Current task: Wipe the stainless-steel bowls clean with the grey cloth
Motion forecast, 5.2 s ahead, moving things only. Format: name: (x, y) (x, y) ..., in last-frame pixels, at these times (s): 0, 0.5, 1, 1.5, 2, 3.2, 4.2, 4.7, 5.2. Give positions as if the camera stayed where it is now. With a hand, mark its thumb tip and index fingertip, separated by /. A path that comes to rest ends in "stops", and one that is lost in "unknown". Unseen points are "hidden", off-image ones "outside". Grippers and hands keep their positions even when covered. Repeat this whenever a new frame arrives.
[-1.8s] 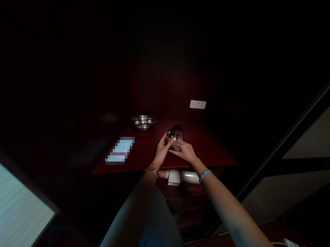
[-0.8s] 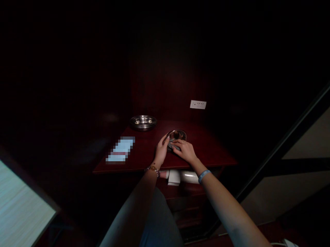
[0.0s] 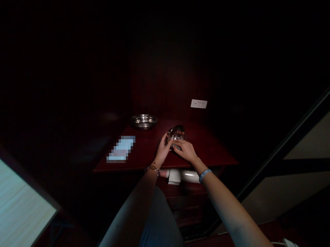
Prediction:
grey cloth: (176, 146) (176, 139) (177, 144) (184, 142) (188, 139) (186, 146) (184, 149) stops
left hand: (174, 139)/(169, 133) (172, 137)/(171, 136) (172, 137)/(170, 135) (168, 136)/(168, 135) (168, 136)/(169, 135) unknown
right hand: (174, 148)/(171, 144) (178, 143)/(176, 136) (175, 147)/(172, 145) (186, 136)/(182, 137) (193, 134)/(186, 130) (183, 139)/(182, 142) stops

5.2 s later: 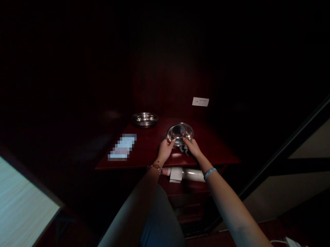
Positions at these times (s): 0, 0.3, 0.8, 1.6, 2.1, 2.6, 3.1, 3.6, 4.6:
small stainless-steel bowl: (180, 134) (182, 133) (179, 136) (179, 136) (181, 132) (171, 130) (174, 133) (177, 136) (179, 133)
grey cloth: (184, 148) (185, 147) (185, 148) (184, 148) (184, 147) (183, 146) (191, 133) (183, 132) (180, 143)
left hand: (176, 140)/(174, 140) (178, 140)/(177, 140) (171, 135)/(172, 139) (170, 136)/(171, 134) (178, 139)/(181, 138) (167, 134)/(171, 133) (169, 135)/(167, 133) (173, 136)/(170, 134) (172, 135)/(172, 135)
right hand: (184, 138)/(182, 142) (185, 137)/(184, 142) (185, 137)/(184, 142) (184, 138)/(184, 142) (184, 137)/(183, 140) (185, 136)/(183, 142) (192, 136)/(195, 130) (185, 140)/(181, 130) (181, 146)/(174, 142)

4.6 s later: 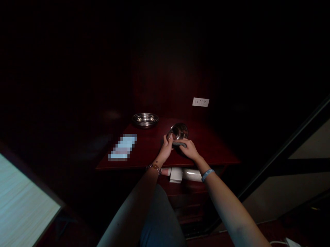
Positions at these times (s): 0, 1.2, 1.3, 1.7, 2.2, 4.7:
small stainless-steel bowl: (178, 134) (182, 137) (181, 136) (179, 135) (175, 134) (207, 124)
grey cloth: (179, 143) (181, 143) (181, 144) (180, 146) (180, 145) (206, 126)
left hand: (172, 136)/(171, 135) (177, 138)/(176, 138) (176, 137)/(175, 137) (175, 136)/(173, 136) (170, 134)/(169, 135) (176, 149)/(177, 150)
right hand: (180, 146)/(174, 143) (180, 145)/(175, 136) (178, 146)/(174, 139) (178, 147)/(174, 143) (180, 146)/(175, 144) (212, 126)/(212, 131)

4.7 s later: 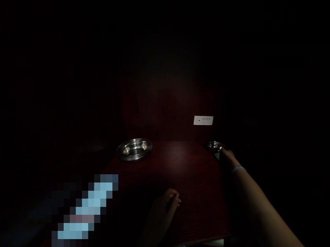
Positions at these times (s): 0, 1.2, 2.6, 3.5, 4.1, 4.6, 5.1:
grey cloth: (217, 156) (216, 156) (172, 191) (172, 191) (172, 191) (186, 189) (201, 168)
wide stainless-steel bowl: (135, 148) (135, 148) (134, 149) (138, 136) (159, 172) (163, 167) (168, 171)
right hand: (222, 148)/(223, 154) (218, 148)/(214, 151) (136, 157)/(140, 157) (143, 145)/(145, 145) (173, 194)/(172, 176) (183, 184)/(183, 176) (202, 172)/(203, 160)

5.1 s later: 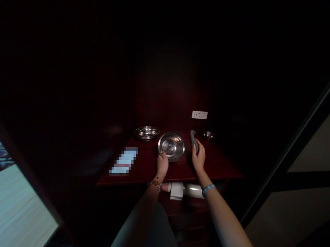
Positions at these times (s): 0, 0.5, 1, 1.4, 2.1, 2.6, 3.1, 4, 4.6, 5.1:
grey cloth: (194, 141) (176, 144) (177, 145) (178, 146) (174, 156) (171, 158) (176, 148) (177, 151) (177, 156) (176, 155)
left hand: (163, 152)/(166, 150) (166, 151)/(167, 149) (167, 150)/(167, 146) (166, 149)/(167, 147) (165, 148)/(164, 144) (162, 148)/(163, 145) (163, 148)/(164, 145) (175, 151)/(166, 143) (173, 150)/(173, 147) (166, 148)/(170, 148)
right hand: (195, 147)/(196, 141) (180, 154)/(177, 147) (182, 155)/(175, 145) (181, 156)/(176, 148) (178, 161)/(169, 153) (175, 165)/(166, 157) (178, 159)/(171, 152) (181, 156)/(175, 149) (177, 160)/(172, 152) (178, 160)/(173, 153)

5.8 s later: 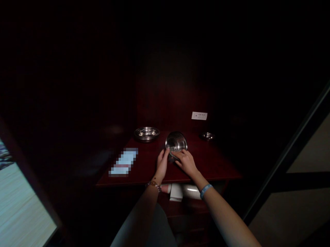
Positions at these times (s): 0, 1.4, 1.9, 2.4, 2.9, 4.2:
grey cloth: (175, 156) (175, 155) (178, 152) (179, 148) (173, 159) (180, 147)
wide stainless-steel bowl: (176, 145) (175, 150) (174, 150) (177, 152) (177, 152) (169, 147)
left hand: (170, 150)/(172, 149) (162, 148)/(168, 147) (163, 147)/(169, 148) (166, 148)/(171, 148) (164, 148)/(170, 149) (161, 149)/(161, 146)
right hand: (176, 161)/(171, 153) (172, 161)/(171, 159) (179, 154)/(178, 152) (178, 157)/(176, 146) (177, 162)/(169, 157) (179, 159)/(172, 151)

